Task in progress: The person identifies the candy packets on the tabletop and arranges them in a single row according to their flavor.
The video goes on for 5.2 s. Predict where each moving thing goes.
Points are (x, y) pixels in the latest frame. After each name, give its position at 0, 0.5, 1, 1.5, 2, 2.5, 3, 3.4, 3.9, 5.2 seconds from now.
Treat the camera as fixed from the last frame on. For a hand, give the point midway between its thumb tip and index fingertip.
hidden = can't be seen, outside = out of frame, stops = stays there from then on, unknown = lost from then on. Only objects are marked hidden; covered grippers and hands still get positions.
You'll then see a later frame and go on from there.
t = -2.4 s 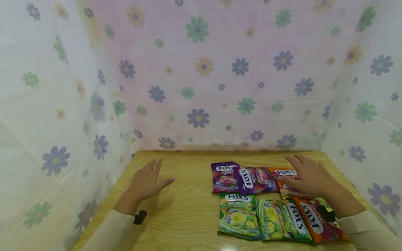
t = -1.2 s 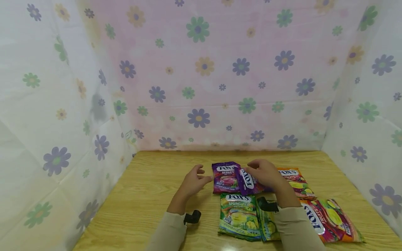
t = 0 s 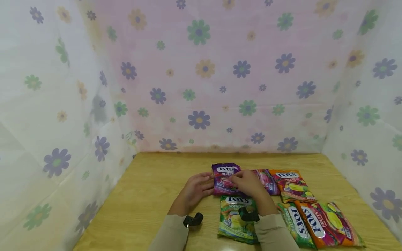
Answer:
purple Fox's berries candy packet: (225, 179) (219, 179) (216, 178) (215, 174) (209, 170) (194, 167) (180, 164) (165, 166) (157, 173) (156, 177)
left hand: (206, 175) (204, 175) (203, 174) (200, 172) (194, 170) (179, 168) (163, 168) (148, 168) (138, 174) (136, 177)
right hand: (226, 179) (215, 181) (215, 179) (222, 176) (212, 176) (201, 172) (186, 171) (172, 174) (163, 183) (163, 187)

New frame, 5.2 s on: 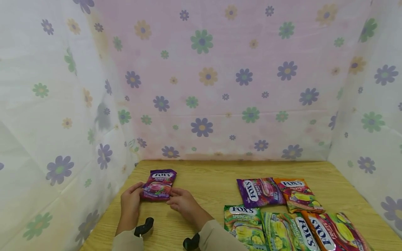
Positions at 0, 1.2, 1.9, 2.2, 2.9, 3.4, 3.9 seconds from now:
left hand: (138, 185) (172, 177) (203, 178) (213, 177) (217, 173) (222, 179) (228, 185)
right hand: (165, 195) (196, 174) (237, 167) (247, 166) (262, 171) (266, 174) (265, 176)

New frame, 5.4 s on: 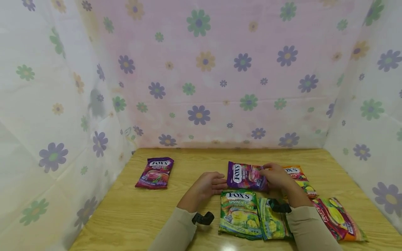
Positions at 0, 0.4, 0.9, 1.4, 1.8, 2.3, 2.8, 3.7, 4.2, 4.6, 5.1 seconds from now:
purple Fox's berries candy packet: (247, 176) (245, 175) (244, 177) (241, 173) (237, 172) (230, 170) (227, 166) (218, 165) (204, 169) (194, 168) (186, 170)
left hand: (220, 176) (218, 173) (218, 173) (214, 170) (212, 167) (210, 163) (209, 162) (202, 164) (189, 165) (177, 164) (169, 165)
right hand: (257, 168) (259, 165) (258, 167) (253, 167) (248, 167) (240, 170) (237, 169) (226, 170) (212, 175) (202, 176) (194, 179)

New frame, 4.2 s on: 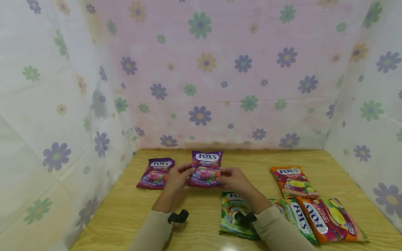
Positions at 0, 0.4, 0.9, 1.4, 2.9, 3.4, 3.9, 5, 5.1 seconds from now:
purple Fox's berries candy packet: (205, 169) (195, 168) (187, 170) (186, 171) (185, 175) (185, 175) (185, 175) (188, 175) (188, 175)
left hand: (190, 165) (178, 165) (170, 165) (168, 167) (168, 171) (168, 170) (167, 171) (197, 174) (199, 175)
right hand: (213, 176) (203, 176) (195, 179) (193, 180) (194, 182) (194, 182) (193, 180) (224, 167) (228, 168)

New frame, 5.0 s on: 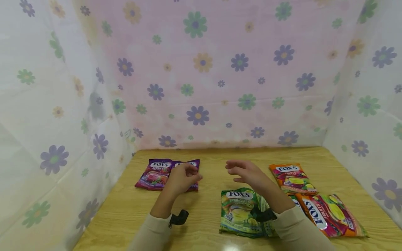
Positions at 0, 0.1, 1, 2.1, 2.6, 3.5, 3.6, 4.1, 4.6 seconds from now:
green Fox's spring tea candy packet: (240, 213) (240, 213) (240, 213) (242, 215) (241, 214) (237, 208) (237, 207) (235, 204) (234, 200)
left hand: (196, 174) (198, 175) (212, 197) (219, 205) (218, 205) (215, 201) (215, 201) (215, 196) (214, 193)
right hand: (223, 166) (227, 167) (249, 187) (248, 194) (248, 194) (243, 187) stops

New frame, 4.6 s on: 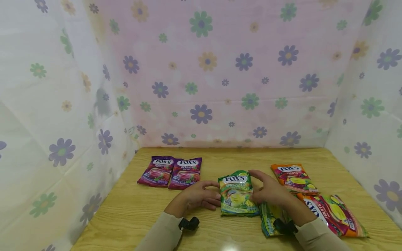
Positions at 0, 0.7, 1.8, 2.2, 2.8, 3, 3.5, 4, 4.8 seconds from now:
green Fox's spring tea candy packet: (238, 194) (235, 181) (222, 168) (217, 167) (215, 169) (214, 171) stops
left hand: (216, 190) (213, 180) (202, 167) (199, 167) (196, 169) stops
right hand: (244, 183) (245, 177) (232, 165) (228, 167) (225, 171) (224, 173) stops

